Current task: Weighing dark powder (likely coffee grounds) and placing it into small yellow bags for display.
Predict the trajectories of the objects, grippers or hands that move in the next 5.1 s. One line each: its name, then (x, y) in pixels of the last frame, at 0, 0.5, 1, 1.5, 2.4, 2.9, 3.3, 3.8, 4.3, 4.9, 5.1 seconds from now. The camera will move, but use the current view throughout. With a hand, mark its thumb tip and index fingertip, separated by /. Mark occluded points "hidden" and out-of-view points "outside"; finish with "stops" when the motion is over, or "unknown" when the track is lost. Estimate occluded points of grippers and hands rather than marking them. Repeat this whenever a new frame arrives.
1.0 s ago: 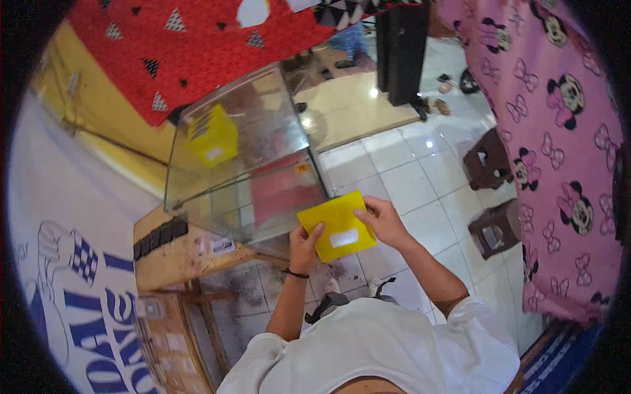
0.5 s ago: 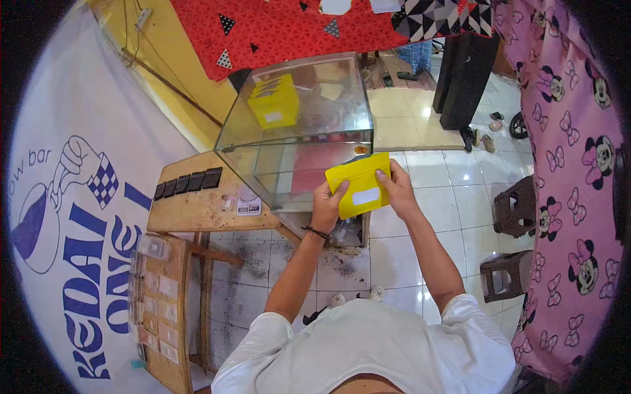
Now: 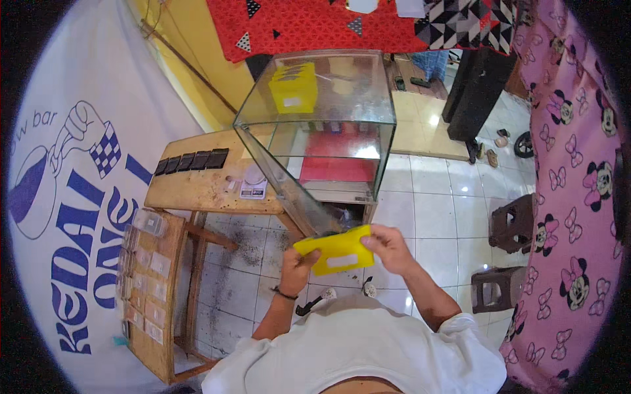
yellow pouch with white label: (336, 251) (232, 285) (214, 276) (284, 230) (296, 125) (292, 104) (292, 98) stops
glass cabinet door: (291, 187) (233, 212) (217, 212) stops
left hand: (320, 253)/(321, 246) (218, 287)/(218, 281) (206, 278)/(203, 273) (269, 225)/(269, 219) (287, 131)/(274, 125) (286, 111)/(282, 114) (289, 104)/(286, 105) (285, 106)/(282, 107) (315, 200)/(301, 186) (307, 313)/(296, 306) (273, 293)/(261, 285)
right hand: (362, 241)/(355, 239) (246, 268)/(234, 266) (228, 258)/(222, 252) (314, 218)/(318, 213) (320, 116)/(321, 113) (312, 92)/(314, 87) (313, 89)/(317, 86) (311, 98)/(316, 92) (328, 227)/(327, 216) (348, 311)/(347, 302) (331, 293)/(330, 285)

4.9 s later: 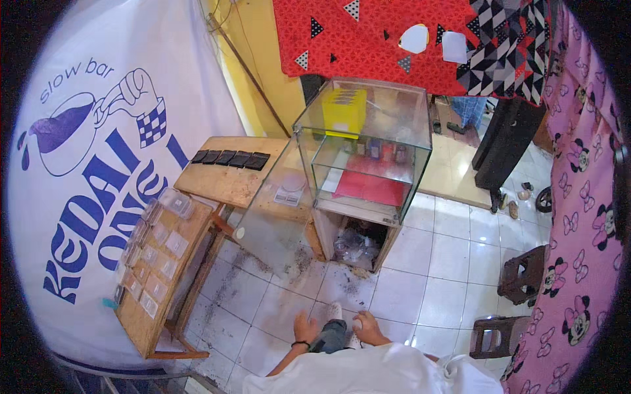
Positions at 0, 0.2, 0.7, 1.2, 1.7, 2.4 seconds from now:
glass cabinet door: (276, 217) (276, 217) (311, 208) (345, 199) (355, 201) (340, 156)
left hand: (314, 320)/(304, 312) (288, 292)/(277, 283) (305, 286)/(310, 281) (368, 246)/(379, 238) (372, 224)/(377, 216) (324, 296)/(321, 296)
right hand: (354, 326)/(356, 318) (343, 304)/(344, 297) (331, 287)/(330, 276) (395, 251)/(395, 247) (402, 243)/(403, 230) (334, 279)/(339, 281)

